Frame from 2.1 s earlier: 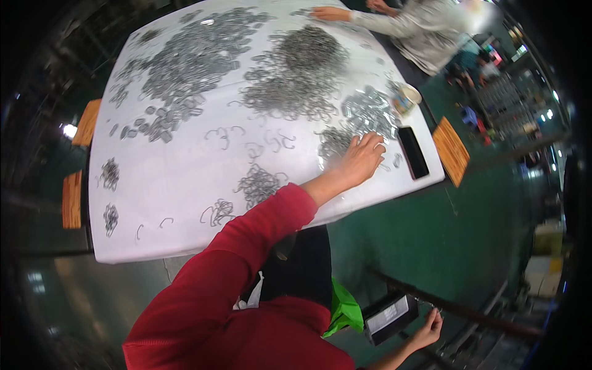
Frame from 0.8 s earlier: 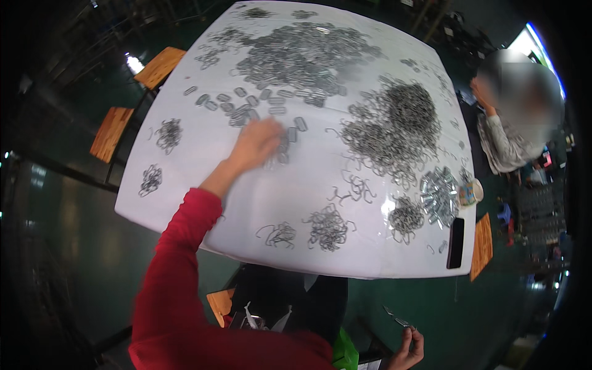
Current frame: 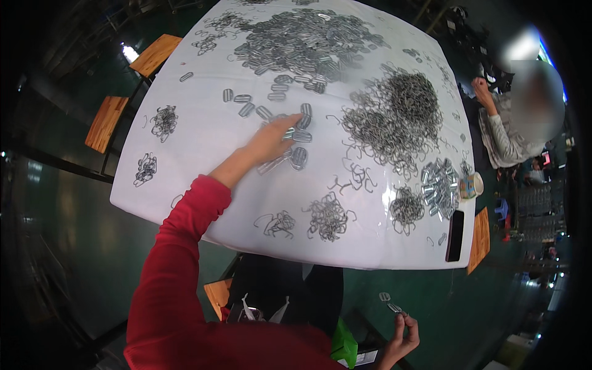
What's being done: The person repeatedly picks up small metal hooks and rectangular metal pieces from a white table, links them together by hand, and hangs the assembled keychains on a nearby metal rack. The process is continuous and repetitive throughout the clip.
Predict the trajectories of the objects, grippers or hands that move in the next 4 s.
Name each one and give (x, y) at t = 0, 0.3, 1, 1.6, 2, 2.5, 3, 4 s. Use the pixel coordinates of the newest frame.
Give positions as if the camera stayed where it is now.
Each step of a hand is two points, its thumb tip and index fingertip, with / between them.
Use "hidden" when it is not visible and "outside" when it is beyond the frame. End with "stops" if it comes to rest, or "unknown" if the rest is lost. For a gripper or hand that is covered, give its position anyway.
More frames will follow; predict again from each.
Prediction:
chain of linked metal plates and hooks: (392, 305) (382, 311) (339, 296) (344, 292) (342, 298) (342, 299) (335, 292) (340, 296)
slotted metal plate: hidden hidden (326, 222) (347, 292) (344, 299) (343, 300) (335, 296) (341, 296)
small wire hook: hidden hidden hidden hidden hidden (366, 183) (436, 234) hidden
left hand: (295, 141)/(301, 118) (304, 141)/(300, 129) (333, 229)/(339, 221) (343, 295)/(350, 287) (336, 299)/(346, 293) (336, 300)/(346, 294) (330, 297)/(341, 293) (335, 296)/(341, 292)
right hand: (402, 316)/(401, 317) (391, 321)/(393, 322) (341, 304)/(345, 305) (340, 297)/(344, 299) (340, 300)/(346, 295) (370, 180)/(373, 181) (437, 230)/(438, 234) (362, 180)/(361, 181)

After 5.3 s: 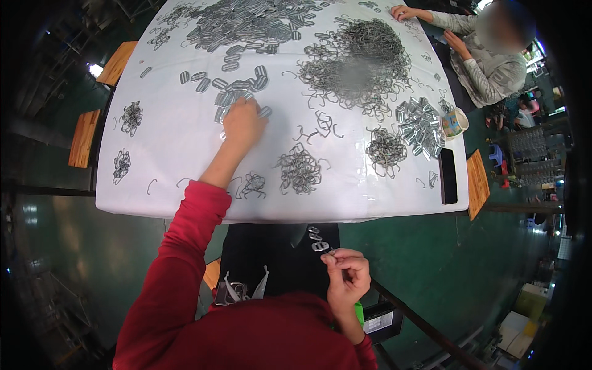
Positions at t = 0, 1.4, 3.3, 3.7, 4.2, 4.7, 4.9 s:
chain of linked metal plates and hooks: (318, 241) (326, 248) (342, 264) (341, 261) (338, 263) stops
slotted metal plate: (264, 113) (327, 248) (341, 261) (339, 259) (336, 260) stops
left hand: (264, 122)/(255, 112) (320, 251)/(325, 244) (333, 267)/(334, 261) (333, 264)/(333, 259) (330, 266)/(331, 259) stops
right hand: (325, 258)/(336, 263) (337, 247)/(345, 245) (325, 102)/(305, 87) (325, 105)/(317, 98) (300, 104)/(298, 100) (279, 106)/(286, 105) (277, 109)/(284, 107)

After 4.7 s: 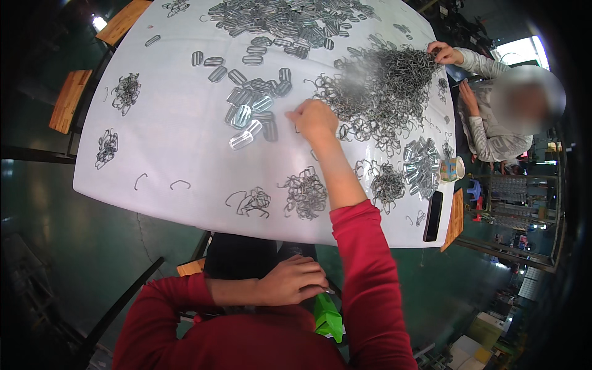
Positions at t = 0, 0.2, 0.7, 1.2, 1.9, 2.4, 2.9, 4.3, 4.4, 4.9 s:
chain of linked metal plates and hooks: (329, 290) (327, 289) (320, 277) (325, 278) (315, 268) (316, 271) (319, 271) (328, 273) (323, 269) (316, 268)
slotted metal plate: (329, 290) (327, 289) (321, 277) (324, 277) (318, 275) hidden hidden hidden hidden hidden
slotted metal plate: (240, 141) (240, 141) (240, 141) (240, 141) (255, 165) (321, 270) (322, 274) (330, 275) (331, 277) (323, 275)
small wire hook: hidden (291, 115) (337, 195) (334, 279) (326, 282) hidden hidden hidden hidden hidden
left hand: (320, 293)/(323, 287) (319, 290)/(321, 285) (315, 278)/(316, 274) (316, 280)/(321, 274) (264, 170)/(263, 162) (313, 271)/(329, 254) (315, 276)/(321, 268) (312, 264)/(316, 255) (291, 211)/(294, 200) (258, 139)/(257, 130)
right hand: (293, 115)/(300, 115) (290, 117)/(297, 116) (344, 196)/(355, 189) (332, 286)/(346, 290) (323, 287)/(334, 297) (313, 278)/(323, 289) (334, 261)/(340, 262) (334, 283)/(349, 289) (336, 287)/(349, 295) (323, 285)/(337, 293)

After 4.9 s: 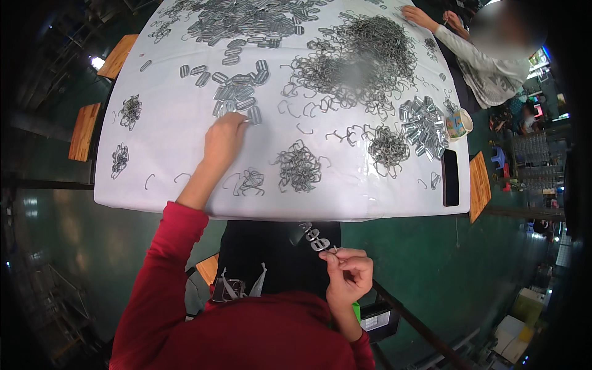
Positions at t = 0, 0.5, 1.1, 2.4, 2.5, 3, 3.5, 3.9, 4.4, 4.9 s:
chain of linked metal plates and hooks: (314, 239) (308, 240) (317, 254) (315, 239) (318, 239) (311, 234) (310, 236) (318, 238) stops
slotted metal plate: (239, 117) (310, 225) (317, 253) (314, 239) (317, 239) (314, 238) (314, 241) hidden hidden hidden
slotted metal plate: (254, 115) (254, 115) (254, 115) (254, 115) (254, 115) (254, 115) (271, 159) (319, 236) stops
left hand: (247, 126)/(245, 119) (309, 232)/(318, 225) (316, 257)/(319, 250) (310, 243)/(308, 236) (312, 244)/(309, 236) (263, 116)/(247, 111) (277, 162)/(274, 157) (318, 241)/(319, 232) (319, 247)/(319, 241) (317, 243)/(320, 235)
right hand: (325, 257)/(341, 265) (312, 253)/(324, 258) (327, 166)/(328, 163) (332, 249)/(347, 246) (331, 248)/(345, 246) (325, 251)/(335, 257) (320, 252)/(329, 257) (317, 247)/(324, 251) (339, 115)/(341, 115) (339, 121)/(343, 118)

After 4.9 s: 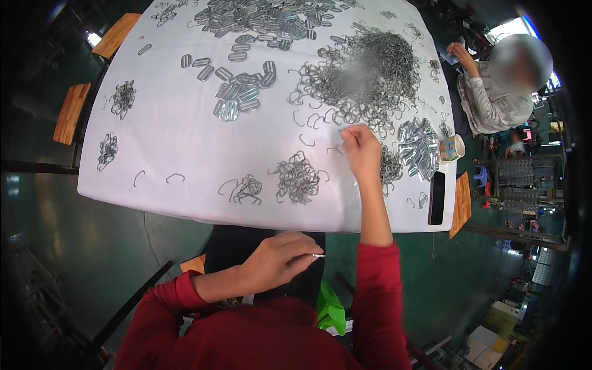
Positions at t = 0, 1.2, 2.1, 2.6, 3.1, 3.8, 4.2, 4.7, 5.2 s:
chain of linked metal plates and hooks: (317, 255) (310, 248) (325, 266) (327, 273) (319, 256) (312, 254) (309, 250) (327, 263) (326, 274)
slotted metal plate: (228, 111) (226, 102) (326, 266) (327, 274) (320, 257) (319, 260) (314, 256) hidden hidden
slotted metal plate: hidden hidden (226, 113) (226, 113) (226, 113) (224, 107) (260, 186) (332, 267) (328, 275)
small wire hook: (343, 133) (325, 259) hidden hidden hidden hidden hidden hidden hidden
small wire hook: hidden hidden hidden (314, 114) (341, 266) (333, 267) (324, 262) hidden hidden
left hand: (314, 258)/(318, 251) (234, 110)/(227, 102) (315, 268)/(321, 260) (315, 274)/(322, 268) (311, 259)/(314, 253) (230, 117)/(227, 106) (273, 183)/(275, 177) (316, 264)/(323, 258) (315, 274)/(322, 267)
right hand: (341, 135)/(345, 132) (321, 266)/(337, 271) (350, 186)/(347, 183) (315, 111)/(319, 109) (341, 269)/(359, 265) (328, 273)/(347, 279) (321, 269)/(338, 274) (319, 266)/(333, 269) (346, 138)/(344, 131)

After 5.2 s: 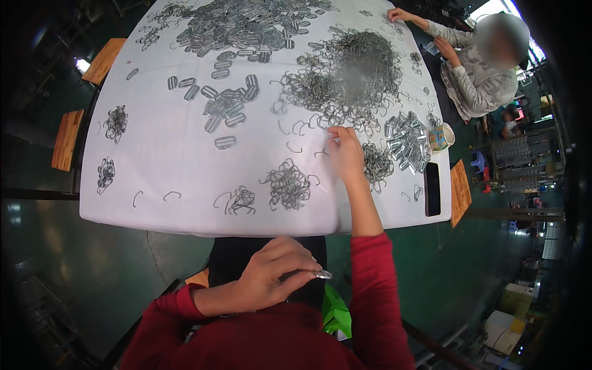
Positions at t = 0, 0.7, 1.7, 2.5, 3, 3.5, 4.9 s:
chain of linked metal plates and hooks: (322, 274) (321, 273) (318, 260) (307, 262) (309, 262) (331, 269) (323, 266)
slotted metal plate: (225, 142) (225, 142) (225, 142) (225, 142) (242, 177) (337, 269) (324, 268)
small wire hook: hidden (318, 139) (335, 190) (331, 277) (324, 275) hidden hidden
left hand: (312, 275)/(318, 267) (310, 274)/(314, 267) (308, 262)/(310, 256) (261, 193)/(260, 178) (255, 179)/(249, 174) (321, 270)/(334, 262) (314, 268)/(323, 259)
right hand: (333, 141)/(330, 134) (318, 143)/(320, 140) (338, 185)/(348, 179) (323, 284)/(344, 289) (317, 282)/(335, 286) (321, 271)/(336, 271) (341, 278)/(361, 273)

